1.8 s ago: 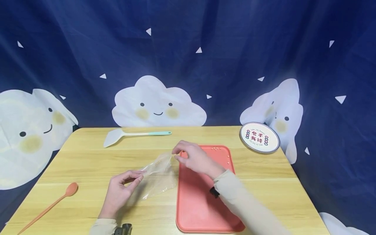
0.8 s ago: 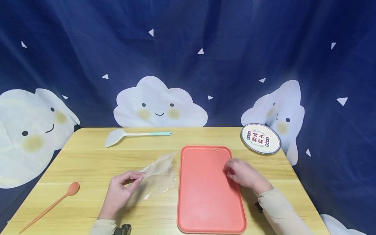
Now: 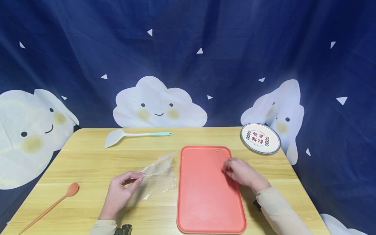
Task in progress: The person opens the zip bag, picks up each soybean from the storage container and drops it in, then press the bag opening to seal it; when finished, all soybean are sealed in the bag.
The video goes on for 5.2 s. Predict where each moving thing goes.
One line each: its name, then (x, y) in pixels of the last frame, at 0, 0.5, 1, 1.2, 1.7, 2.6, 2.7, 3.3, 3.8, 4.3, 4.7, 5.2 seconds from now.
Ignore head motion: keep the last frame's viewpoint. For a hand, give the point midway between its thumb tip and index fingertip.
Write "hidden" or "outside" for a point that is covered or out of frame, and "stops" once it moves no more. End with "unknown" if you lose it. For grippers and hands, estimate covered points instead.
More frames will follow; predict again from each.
soybean: (223, 170) (206, 158) (176, 155) (165, 158) (158, 164) hidden hidden hidden hidden hidden hidden hidden
soybean: hidden hidden hidden (230, 176) (230, 176) hidden hidden hidden (227, 173) (221, 167) (194, 156) (165, 157)
right hand: (224, 173) (205, 160) (175, 157) (164, 159) (156, 164) (208, 160) (214, 163) (229, 175) (229, 177) (219, 168) (193, 158) (163, 157)

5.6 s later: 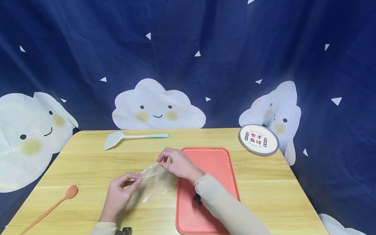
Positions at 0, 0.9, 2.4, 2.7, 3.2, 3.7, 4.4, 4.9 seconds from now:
soybean: (231, 178) hidden (228, 174) (224, 172) (199, 156) (168, 159) (159, 164) hidden
right hand: (157, 164) (205, 157) (230, 178) (225, 174) (198, 159) (167, 160) (158, 165) (174, 161)

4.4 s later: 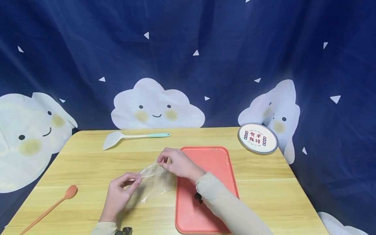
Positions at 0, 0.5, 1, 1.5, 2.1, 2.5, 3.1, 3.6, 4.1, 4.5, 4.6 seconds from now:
soybean: (227, 164) (227, 164) hidden hidden hidden (224, 161) (220, 159) (194, 151) (168, 157) (158, 163) hidden
right hand: (157, 164) (173, 160) (202, 156) (221, 158) (226, 164) (226, 164) (219, 160) (192, 153) (166, 158) (157, 165) (158, 164)

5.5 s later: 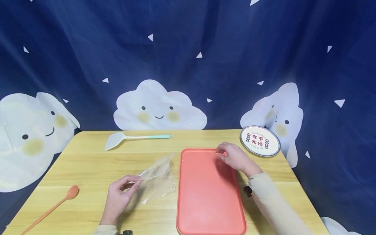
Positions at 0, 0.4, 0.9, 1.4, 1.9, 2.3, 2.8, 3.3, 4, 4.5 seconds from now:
soybean: hidden hidden hidden (224, 156) (205, 152) (179, 156) (159, 165) hidden hidden hidden
right hand: (215, 156) (226, 158) (226, 160) (223, 160) (203, 154) (177, 158) (157, 167) (168, 162) (209, 151) (216, 153)

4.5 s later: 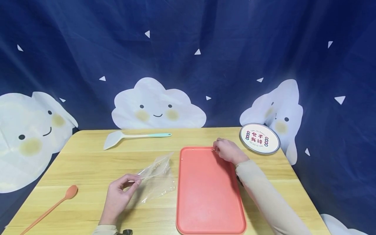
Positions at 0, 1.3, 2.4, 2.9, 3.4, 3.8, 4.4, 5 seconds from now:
soybean: hidden (211, 151) (159, 164) hidden hidden hidden hidden hidden
right hand: (215, 151) (210, 152) (157, 165) (175, 153) (181, 158) (180, 160) (182, 161) (179, 156)

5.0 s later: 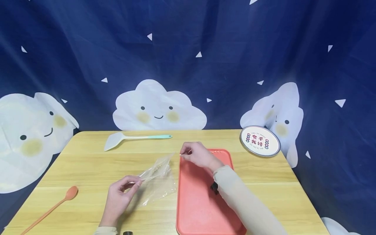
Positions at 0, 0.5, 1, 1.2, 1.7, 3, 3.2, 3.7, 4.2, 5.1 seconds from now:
soybean: (180, 155) (162, 163) hidden hidden hidden hidden hidden hidden hidden hidden
soybean: hidden hidden hidden hidden hidden (193, 153) (188, 152) (165, 160) (159, 166) hidden
right hand: (180, 157) (161, 166) (160, 166) (169, 161) (192, 152) (192, 156) (186, 154) (164, 162) (158, 167) (209, 154)

